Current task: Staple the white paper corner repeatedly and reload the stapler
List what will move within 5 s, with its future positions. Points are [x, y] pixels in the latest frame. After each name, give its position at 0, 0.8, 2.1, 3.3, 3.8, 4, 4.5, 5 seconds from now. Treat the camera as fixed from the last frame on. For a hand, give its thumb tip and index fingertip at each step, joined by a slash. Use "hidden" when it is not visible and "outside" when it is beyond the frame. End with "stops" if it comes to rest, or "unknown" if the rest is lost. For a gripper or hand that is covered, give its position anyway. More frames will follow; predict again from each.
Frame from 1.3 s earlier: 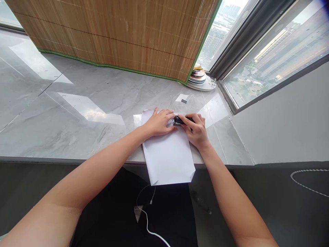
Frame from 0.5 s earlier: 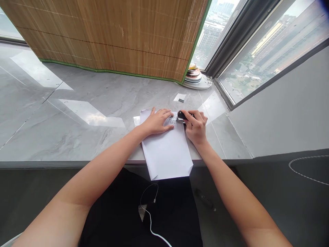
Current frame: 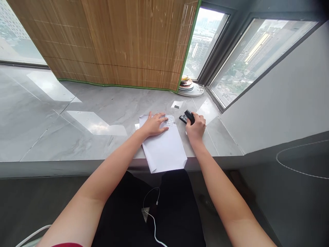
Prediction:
black stapler with orange button: [188, 117] [154, 120] [185, 122] [143, 116] [118, 116] [118, 117] [142, 121] [154, 121]
white paper sheets: [163, 145] [159, 144] [188, 137] [145, 132] [121, 134] [120, 134] [146, 138] [157, 141]
left hand: [168, 128]/[169, 120] [124, 117]/[121, 113] [124, 117]/[120, 113] [93, 124]/[88, 118] stops
right hand: [189, 120]/[191, 113] [158, 125]/[157, 122] [210, 127]/[206, 130] [146, 111]/[147, 106] [126, 113]/[120, 110] [123, 120]/[119, 121] [148, 122]/[140, 122] [160, 123]/[154, 123]

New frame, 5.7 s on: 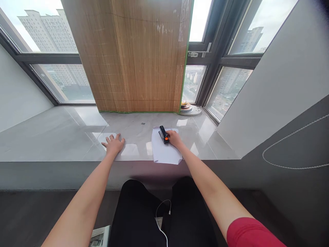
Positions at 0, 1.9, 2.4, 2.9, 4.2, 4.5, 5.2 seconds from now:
left hand: [122, 138]/[119, 135] [122, 138]/[119, 135] [123, 139]/[119, 136] [148, 140]/[150, 136] [151, 142]/[151, 137] [147, 138]/[149, 136] [148, 138]/[148, 136]

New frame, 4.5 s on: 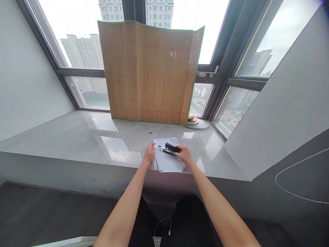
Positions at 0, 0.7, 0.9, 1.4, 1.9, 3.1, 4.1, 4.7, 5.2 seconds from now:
strip of staples: [150, 133] [150, 133] [150, 133] [150, 133] [150, 133] [150, 133] [157, 144] [162, 149] hidden
strip of staples: hidden [154, 150] [153, 150] [169, 152] [190, 144] [188, 135] stops
left hand: [153, 147]/[155, 145] [154, 147]/[154, 145] [154, 146]/[153, 146] [170, 142]/[174, 149] [143, 147]/[139, 144] [148, 138]/[150, 134] [160, 145]/[160, 143] [162, 149]/[164, 149] [163, 149]/[163, 147]
right hand: [172, 152]/[172, 149] [177, 149]/[176, 146] [173, 152]/[174, 149] [171, 153]/[168, 154] [191, 144]/[190, 146] [188, 149]/[188, 152] [171, 152]/[172, 147] [174, 153]/[172, 148] [174, 152]/[172, 148]

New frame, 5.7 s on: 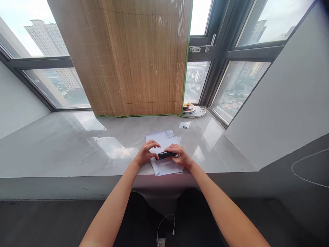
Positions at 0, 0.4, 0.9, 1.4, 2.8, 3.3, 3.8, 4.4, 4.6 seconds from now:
black stapler with orange button: [167, 155] [168, 151] [186, 139] [189, 138] [185, 141] [180, 141] [176, 140] stops
white paper sheets: [164, 152] [164, 152] [166, 155] [163, 156] [163, 159] [163, 162] [165, 164] stops
left hand: [162, 158]/[160, 148] [161, 152]/[159, 146] [160, 133]/[161, 134] [158, 132]/[160, 133] [160, 134]/[162, 135] [162, 135]/[164, 136] stops
right hand: [168, 156]/[164, 153] [167, 153]/[165, 147] [187, 138]/[188, 133] [188, 138]/[188, 132] [184, 141]/[182, 135] [179, 142]/[175, 136] [177, 142]/[171, 136] stops

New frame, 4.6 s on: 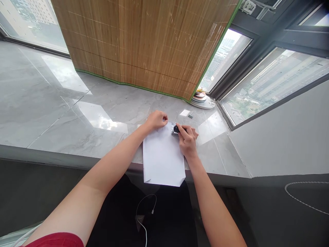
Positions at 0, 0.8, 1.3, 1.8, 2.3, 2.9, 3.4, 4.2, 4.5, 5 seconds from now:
black stapler with orange button: [177, 130] [176, 131] [175, 130] [176, 131] [182, 128] [192, 127] [165, 137] [167, 138] [171, 137] [199, 144]
white paper sheets: [163, 155] [160, 154] [161, 154] [161, 154] [162, 151] [162, 144] [162, 145] [162, 146] [167, 145] [194, 149]
left hand: [166, 121]/[168, 123] [167, 125]/[169, 125] [171, 139]/[175, 130] [171, 139]/[173, 132] [171, 137]/[172, 130] [157, 114]/[160, 111] [153, 114]/[151, 111] [132, 115]/[130, 109] stops
right hand: [181, 133]/[175, 124] [178, 133]/[173, 125] [178, 133]/[173, 124] [178, 135]/[170, 125] [184, 130]/[180, 123] [190, 128]/[193, 124] [166, 140]/[165, 134] [171, 140]/[165, 134] [175, 144]/[170, 138] [201, 150]/[196, 140]

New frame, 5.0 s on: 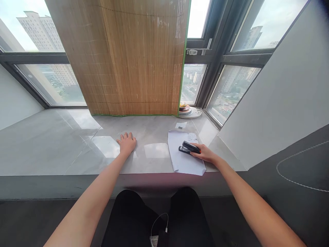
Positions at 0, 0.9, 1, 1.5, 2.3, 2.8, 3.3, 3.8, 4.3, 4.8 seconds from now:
black stapler with orange button: [190, 148] [173, 150] [163, 151] [146, 152] [146, 151] [145, 151] [155, 149] [170, 150] [170, 148] [168, 147]
white paper sheets: [186, 154] [168, 155] [159, 156] [141, 158] [141, 157] [141, 157] [152, 156] [167, 155] [167, 153] [167, 151]
left hand: [133, 137]/[131, 133] [134, 137]/[132, 134] [132, 137]/[131, 134] [122, 137]/[119, 134] [121, 138]/[118, 134] [122, 138]/[119, 135] [121, 138]/[118, 135] [120, 138]/[118, 135] [161, 154]/[161, 146] [162, 156]/[159, 145]
right hand: [191, 153]/[186, 146] [163, 135]/[164, 129] [154, 136]/[156, 130] [136, 137]/[139, 130] [164, 133]/[166, 141] [137, 151]/[136, 149] [153, 153]/[152, 153] [169, 154]/[168, 146] [171, 151]/[170, 146] [178, 144]/[180, 151]

